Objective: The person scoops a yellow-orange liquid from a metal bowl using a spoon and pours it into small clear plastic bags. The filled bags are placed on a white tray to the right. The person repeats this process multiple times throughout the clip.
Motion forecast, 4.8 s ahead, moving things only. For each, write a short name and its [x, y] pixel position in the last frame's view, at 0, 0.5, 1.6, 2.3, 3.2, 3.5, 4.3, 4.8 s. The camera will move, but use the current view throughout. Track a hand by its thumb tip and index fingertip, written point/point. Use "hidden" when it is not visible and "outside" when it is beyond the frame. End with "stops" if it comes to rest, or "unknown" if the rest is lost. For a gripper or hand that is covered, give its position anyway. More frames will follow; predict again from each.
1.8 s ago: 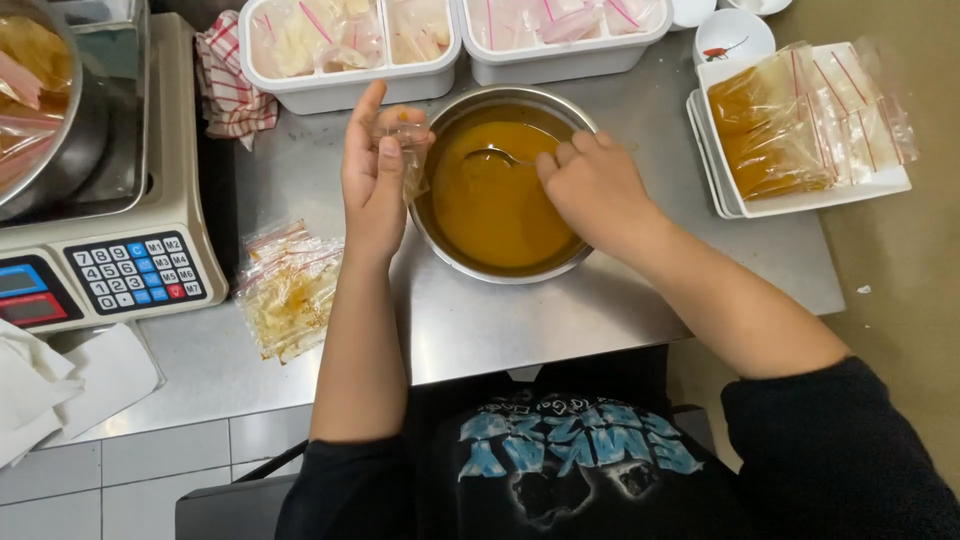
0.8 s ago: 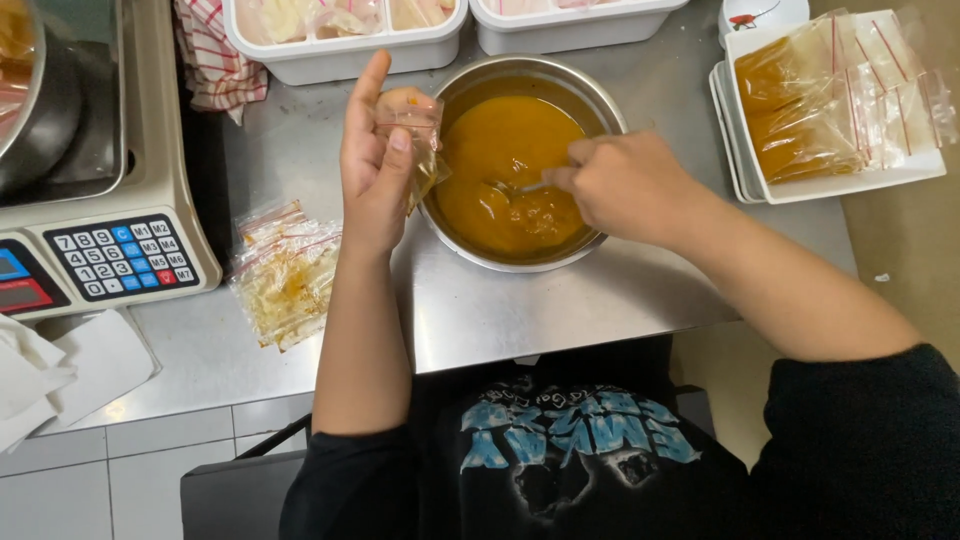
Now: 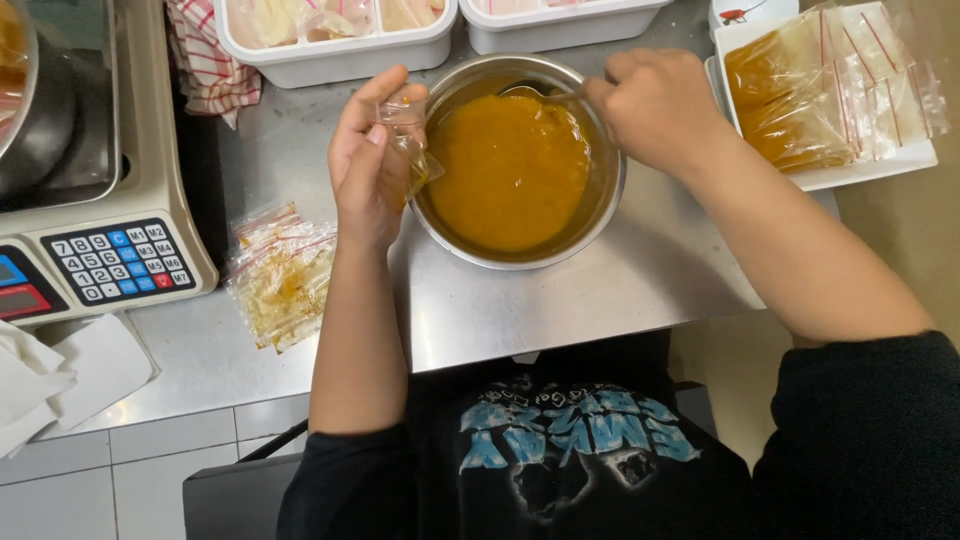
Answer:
metal spoon: [567, 98] [533, 147] [606, 125] [622, 112] [568, 134] [596, 136] [579, 218] [591, 241]
small clear plastic bag: [408, 150] [419, 147] [448, 155] [473, 158] [423, 183] [432, 185] [435, 201] [471, 205]
left hand: [383, 128]/[395, 73] [404, 133]/[410, 76] [458, 165]/[443, 89] [493, 174]/[476, 98] [386, 144]/[427, 77] [468, 198]/[448, 88] [400, 183]/[463, 100] [473, 210]/[512, 124]
right hand: [628, 100]/[615, 100] [552, 136]/[549, 141] [651, 110]/[651, 115] [667, 99]/[668, 101] [589, 128]/[613, 126] [622, 130]/[645, 135] [608, 248]/[578, 243] [501, 210]/[500, 166]

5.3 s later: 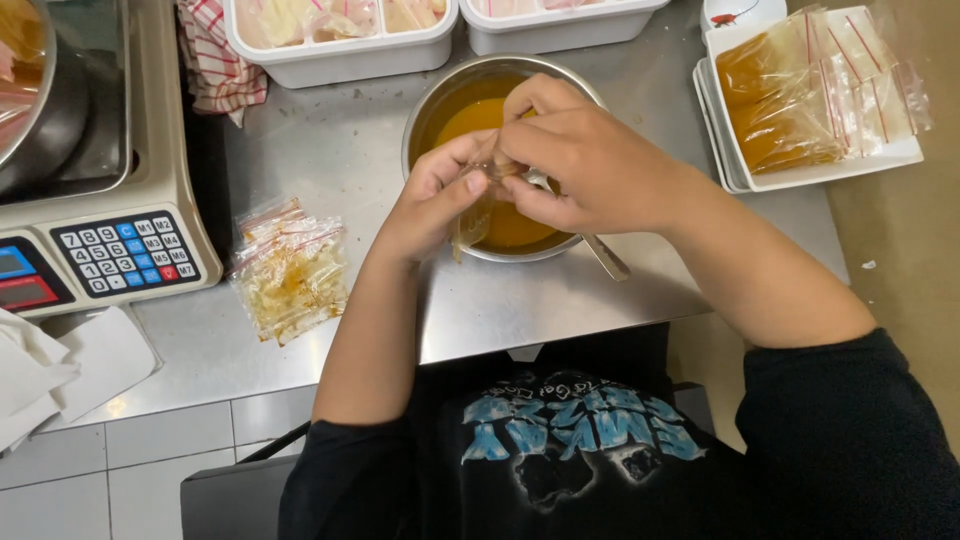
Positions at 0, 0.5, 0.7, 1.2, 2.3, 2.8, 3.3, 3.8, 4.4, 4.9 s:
metal spoon: [585, 237] [585, 237] [585, 237] [585, 237] [585, 237] [585, 237] [565, 183] [584, 127] [510, 162] [573, 173]
small clear plastic bag: [480, 198] [492, 196] [470, 179] [487, 193] [507, 191] [484, 180] [388, 139] [406, 139] [409, 144] [418, 147]
left hand: [485, 177]/[518, 147] [489, 169]/[516, 142] [463, 142]/[496, 106] [475, 163]/[520, 109] [470, 167]/[534, 136] [472, 149]/[510, 118] [361, 113]/[379, 65] [400, 119]/[395, 68] [398, 122]/[413, 75] [409, 126]/[423, 73]
right hand: [507, 174]/[520, 180] [526, 184]/[537, 188] [531, 163]/[538, 142] [494, 178]/[501, 169] [539, 198]/[559, 196] [538, 172]/[544, 130] [629, 230]/[594, 219] [653, 158]/[633, 148] [567, 166]/[561, 168] [637, 173]/[626, 186]

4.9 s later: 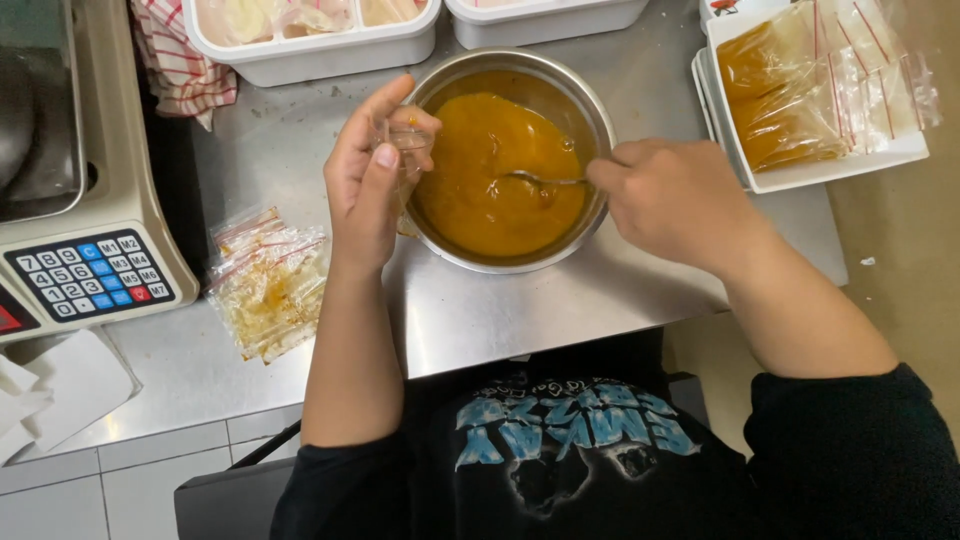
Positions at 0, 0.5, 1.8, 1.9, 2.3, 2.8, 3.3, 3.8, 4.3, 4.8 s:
metal spoon: [570, 181] [542, 125] [605, 120] [614, 132] [626, 186] [641, 197] [648, 190] [640, 175] [628, 169] [596, 175]
small clear plastic bag: [403, 165] [405, 165] [426, 172] [431, 174] [456, 188] [472, 183] [505, 194] [512, 200] stops
left hand: [391, 144]/[406, 81] [389, 153]/[406, 85] [413, 159]/[429, 88] [416, 160]/[436, 91] [447, 167]/[466, 101] [471, 176]/[485, 106] [517, 216]/[517, 133] [529, 223]/[524, 140] stops
right hand: [638, 181]/[626, 194] [606, 145]/[584, 131] [648, 117]/[669, 124] [655, 130]/[683, 138] [670, 187]/[696, 192] [688, 198]/[711, 207] [695, 192]/[722, 199] [694, 172]/[723, 179] [682, 164]/[714, 166] [641, 165]/[673, 160]

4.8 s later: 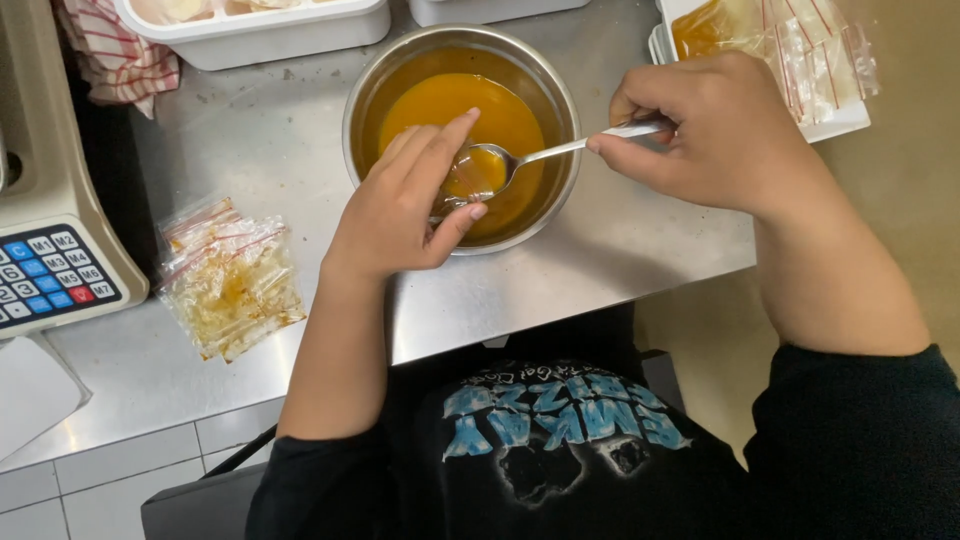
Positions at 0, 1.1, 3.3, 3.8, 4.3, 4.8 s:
metal spoon: [555, 150] hidden [549, 38] [501, 141] [516, 97] [558, 140]
small clear plastic bag: [465, 180] [384, 149] [339, 158] [330, 151] [326, 142] [336, 129]
left hand: [483, 199]/[474, 118] [436, 144]/[404, 114] [286, 130]/[307, 56] [259, 130]/[283, 48] [262, 124]/[284, 44] [281, 112]/[305, 48]
right hand: [598, 138]/[629, 132] [425, 75]/[432, 54] [652, 34]/[653, 26] [549, 131]/[544, 142] [559, 93]/[551, 103] [607, 127]/[585, 138]

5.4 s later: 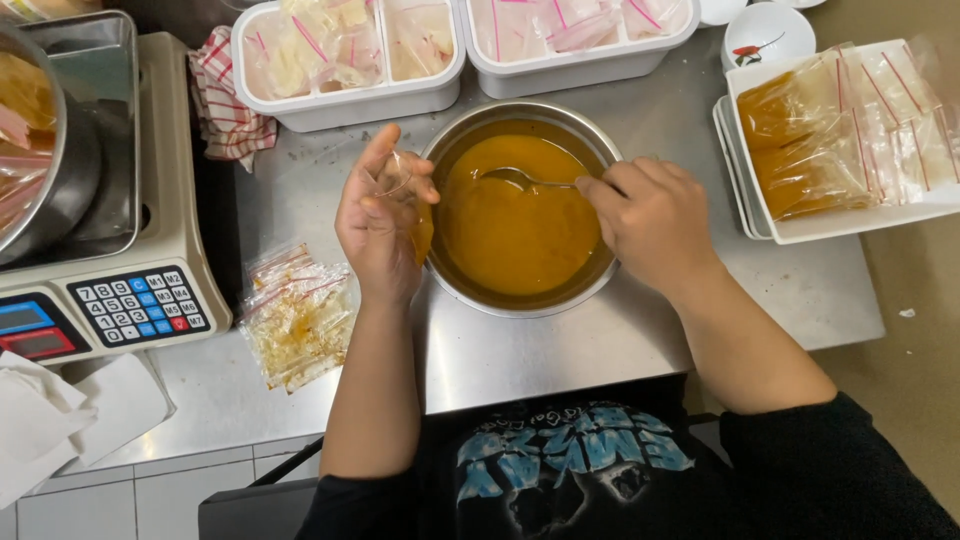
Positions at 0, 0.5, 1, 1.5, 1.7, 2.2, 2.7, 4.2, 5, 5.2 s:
metal spoon: [555, 186] [594, 183] [555, 210] [581, 184] [591, 176] [599, 174] [582, 174] [642, 136] [692, 136] [694, 150]
small clear plastic bag: [410, 202] [404, 205] [403, 206] [404, 204] [404, 204] [405, 205] [406, 205] [413, 201] [427, 205] [440, 208]
left hand: [364, 198]/[387, 130] [363, 201]/[381, 128] [366, 205]/[380, 128] [364, 205]/[378, 128] [364, 205]/[379, 128] [363, 207]/[380, 127] [363, 206]/[380, 129] [370, 202]/[387, 128] [404, 202]/[411, 132] [425, 213]/[427, 139]
right hand: [602, 196]/[590, 191] [634, 189]/[630, 194] [597, 209]/[589, 214] [616, 191]/[612, 190] [620, 182]/[622, 182] [617, 186]/[628, 174] [619, 183]/[634, 176] [690, 148]/[692, 155] [752, 147]/[756, 157] [768, 164]/[765, 167]

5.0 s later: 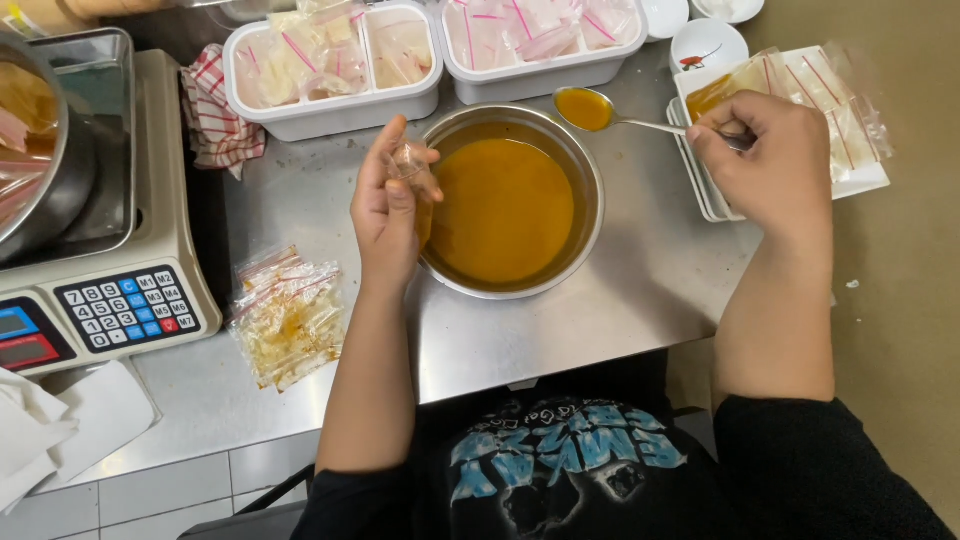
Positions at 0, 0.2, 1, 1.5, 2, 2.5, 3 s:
metal spoon: [648, 125] [651, 135] [669, 150] [656, 144] [632, 153] [610, 167] [594, 180]
small clear plastic bag: [415, 187] [428, 189] [437, 193] [446, 197] [455, 199] [465, 202] [481, 209]
left hand: [395, 181]/[399, 124] [415, 191]/[413, 128] [428, 205]/[429, 136] [446, 221]/[440, 142] [462, 221]/[451, 147] [474, 228]/[464, 151] [493, 234]/[479, 159]
right hand: [700, 131]/[704, 139] [714, 142]/[712, 146] [734, 154]/[730, 158] [720, 144]/[722, 148] [697, 145]/[700, 151] [670, 155]/[674, 159] [653, 168]/[656, 171]

